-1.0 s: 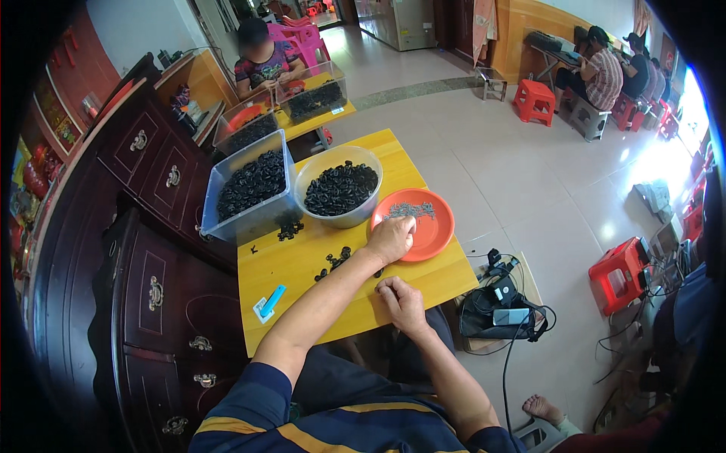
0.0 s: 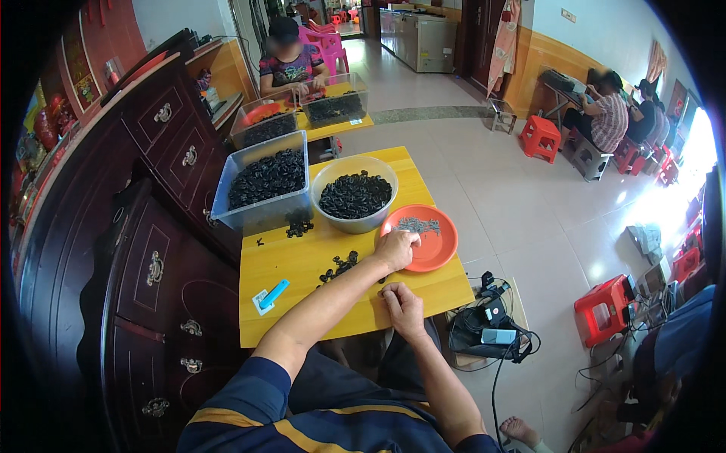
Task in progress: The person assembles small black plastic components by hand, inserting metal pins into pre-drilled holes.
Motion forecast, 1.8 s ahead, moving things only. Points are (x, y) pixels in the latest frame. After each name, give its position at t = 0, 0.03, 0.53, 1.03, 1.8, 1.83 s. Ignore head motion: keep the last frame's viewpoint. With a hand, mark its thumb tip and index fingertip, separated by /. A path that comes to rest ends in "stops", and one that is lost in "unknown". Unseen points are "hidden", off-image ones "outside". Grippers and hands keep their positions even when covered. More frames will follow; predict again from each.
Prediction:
small metal pin: hidden hidden (413, 242) (382, 281) (359, 300) (359, 300)
small black plastic component: hidden hidden (405, 279) (380, 293) hidden hidden
left hand: (408, 246)/(415, 245) (409, 245)/(415, 244) (406, 251)/(413, 245) (376, 286)/(381, 278) (357, 301)/(357, 300) (357, 301)/(357, 300)
right hand: (387, 290)/(386, 291) (387, 290)/(387, 291) (410, 275)/(405, 274) (383, 288)/(382, 293) (366, 300)/(366, 304) (366, 300)/(366, 304)

